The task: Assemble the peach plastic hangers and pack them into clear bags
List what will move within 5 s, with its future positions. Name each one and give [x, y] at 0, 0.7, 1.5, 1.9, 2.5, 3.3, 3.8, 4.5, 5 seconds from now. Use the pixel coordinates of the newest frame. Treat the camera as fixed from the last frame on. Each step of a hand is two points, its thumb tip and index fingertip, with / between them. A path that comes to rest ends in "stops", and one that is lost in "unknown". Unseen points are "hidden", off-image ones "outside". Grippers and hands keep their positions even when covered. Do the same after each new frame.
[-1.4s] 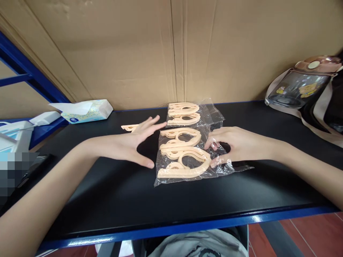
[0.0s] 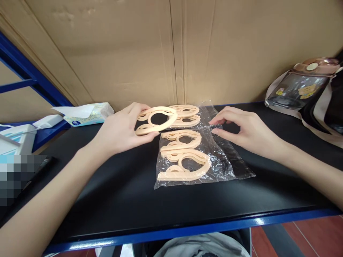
clear plastic hanger bag: [199, 158] [199, 158] [199, 158] [199, 158] [197, 160] [196, 160] [197, 159] [202, 158] [216, 161]
peach folding hanger: [156, 120] [189, 132] [214, 132] [240, 134] [226, 143] [206, 147] [189, 144] [190, 144] hidden
bunch of peach folded hangers: [184, 156] [184, 156] [184, 156] [184, 156] [184, 156] [184, 156] [184, 156] [186, 157] [200, 154]
left hand: [158, 133]/[152, 113] [175, 148]/[173, 119] [181, 158]/[181, 119] [154, 144]/[167, 128] [159, 146]/[167, 130] [159, 146]/[166, 130] [157, 142]/[172, 130] [196, 162]/[203, 142] [217, 174]/[224, 154]
right hand: [214, 131]/[210, 127] [210, 133]/[206, 131] [215, 149]/[211, 118] [244, 143]/[235, 126] [236, 155]/[224, 137] [226, 157]/[212, 138] [209, 154]/[198, 138] [221, 133]/[234, 138] [225, 135]/[230, 130]

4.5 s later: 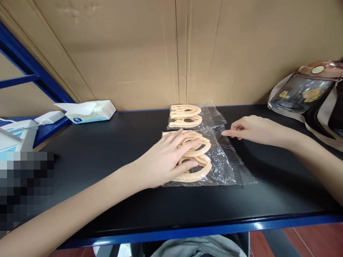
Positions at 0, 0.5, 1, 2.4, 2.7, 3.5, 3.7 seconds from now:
clear plastic hanger bag: [204, 158] [217, 163] [213, 164] [200, 152] [203, 153] [265, 84] [270, 81]
bunch of peach folded hangers: [188, 158] [201, 155] [204, 157] [195, 148] [197, 148] [262, 82] [268, 79]
left hand: [197, 162]/[205, 143] [219, 175]/[226, 156] [222, 179]/[233, 162] [218, 170]/[212, 175] [225, 182]/[218, 186] [234, 141]/[235, 140] [226, 115]/[228, 114]
right hand: [223, 134]/[236, 140] [227, 136]/[232, 131] [220, 121]/[212, 118] [207, 140]/[216, 144] [203, 140]/[206, 136] [275, 80]/[271, 70] [282, 78]/[279, 67]

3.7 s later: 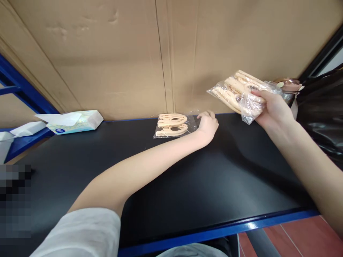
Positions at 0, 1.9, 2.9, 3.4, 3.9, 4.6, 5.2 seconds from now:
clear plastic hanger bag: [241, 96] [170, 122] [172, 122] [172, 122] [172, 122] [175, 118] [169, 168]
clear plastic hanger bag: [180, 125] [170, 132] stops
bunch of peach folded hangers: [239, 94] [167, 122] [168, 122] [168, 122] [168, 122] [172, 117] [167, 165]
left hand: [209, 124]/[211, 123] [164, 119]/[161, 113] [177, 171]/[176, 150] [175, 173]/[177, 153] [175, 169]/[177, 156] [161, 112]/[159, 112] [147, 154]/[154, 145]
right hand: [249, 94]/[246, 85] [165, 120]/[168, 114] [175, 169]/[172, 147] [178, 170]/[173, 150] [179, 165]/[170, 148] [179, 113]/[181, 118] [186, 146]/[170, 146]

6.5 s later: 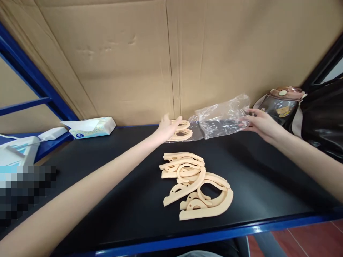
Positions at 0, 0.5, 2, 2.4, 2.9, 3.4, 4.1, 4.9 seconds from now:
clear plastic hanger bag: [222, 119] [231, 129] [247, 130] stops
clear plastic hanger bag: [185, 131] [186, 130] [164, 166] [97, 120] [236, 116] [237, 122] [229, 111] [229, 111]
peach folding hanger: hidden hidden [178, 143] [183, 151] [178, 141] [176, 132] [185, 104] [200, 114]
small peach hanger clip: hidden hidden hidden hidden hidden hidden [172, 99] [163, 128]
left hand: [181, 120]/[171, 115] [180, 133]/[169, 124] [151, 151]/[156, 141] [73, 119]/[69, 92] [182, 131]/[183, 127] [175, 132]/[172, 134] [174, 91]/[175, 93] [168, 118]/[167, 123]
right hand: [238, 118]/[239, 112] [235, 128]/[231, 125] [191, 155]/[188, 138] [195, 151]/[195, 143] [245, 116]/[249, 105] [220, 122]/[217, 119] [183, 93]/[179, 90] [199, 84]/[198, 88]

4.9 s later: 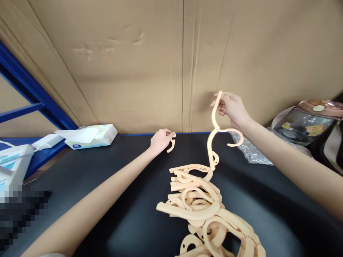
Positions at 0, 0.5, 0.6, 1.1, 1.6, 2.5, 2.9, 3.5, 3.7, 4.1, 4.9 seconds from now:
peach folding hanger: [217, 130] [190, 129] [194, 133] [193, 133] [199, 127] [196, 119] [207, 117] [236, 137] [223, 142] [196, 117] [219, 114]
curved peach hanger arm: hidden hidden hidden hidden [213, 141] [219, 136] stops
peach hanger hook: hidden hidden hidden hidden hidden hidden [197, 116] [196, 132] [195, 140] stops
small peach hanger clip: hidden hidden hidden hidden hidden hidden hidden hidden hidden [182, 129] [186, 137]
left hand: [177, 131]/[175, 135] [195, 134]/[194, 131] [198, 136]/[199, 132] [198, 124]/[196, 133] [203, 127]/[199, 134] [199, 132]/[199, 132] [195, 120]/[196, 121] [195, 126]/[195, 135] [194, 135]/[190, 139] [192, 117]/[196, 125] [190, 125]/[190, 136]
right hand: [217, 94]/[216, 98] [208, 128]/[205, 124] [207, 128]/[202, 127] [201, 130]/[197, 127] [207, 125]/[202, 128] [198, 126]/[197, 125] [210, 115]/[208, 115] [219, 112]/[213, 120] [222, 111]/[220, 105] [218, 114]/[222, 112] [217, 113]/[213, 116]

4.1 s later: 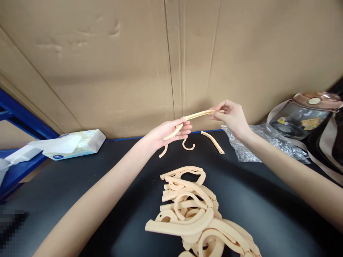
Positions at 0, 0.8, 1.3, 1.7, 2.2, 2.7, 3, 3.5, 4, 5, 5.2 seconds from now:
peach folding hanger: [188, 119] [213, 114] [215, 131] [209, 143] stops
peach folding hanger: [184, 175] [184, 175] [184, 175] [186, 177] [184, 175] [197, 136] [206, 123] [221, 129] [202, 128] [178, 130] [177, 137]
small peach hanger clip: [173, 133] [178, 141] [164, 141] [164, 145] [164, 145] hidden hidden hidden hidden hidden hidden
small peach hanger clip: hidden hidden hidden hidden hidden hidden [184, 140] [183, 137] [163, 148] hidden hidden
left hand: [183, 118]/[189, 126] [182, 127]/[183, 139] [167, 143]/[166, 141] [178, 178]/[176, 175] [180, 177]/[177, 166] [182, 130]/[181, 133] [185, 118]/[185, 130] [182, 125]/[179, 136] [165, 125]/[167, 133] [179, 136]/[183, 130] [183, 136]/[188, 141]
right hand: [211, 113]/[216, 111] [210, 113]/[206, 115] [219, 134]/[217, 134] [225, 145]/[222, 152] [187, 172]/[187, 170] [201, 120]/[201, 127] [208, 106]/[204, 105] [201, 115]/[202, 122] [222, 104]/[221, 106] [195, 134]/[194, 124] [197, 131]/[194, 127]

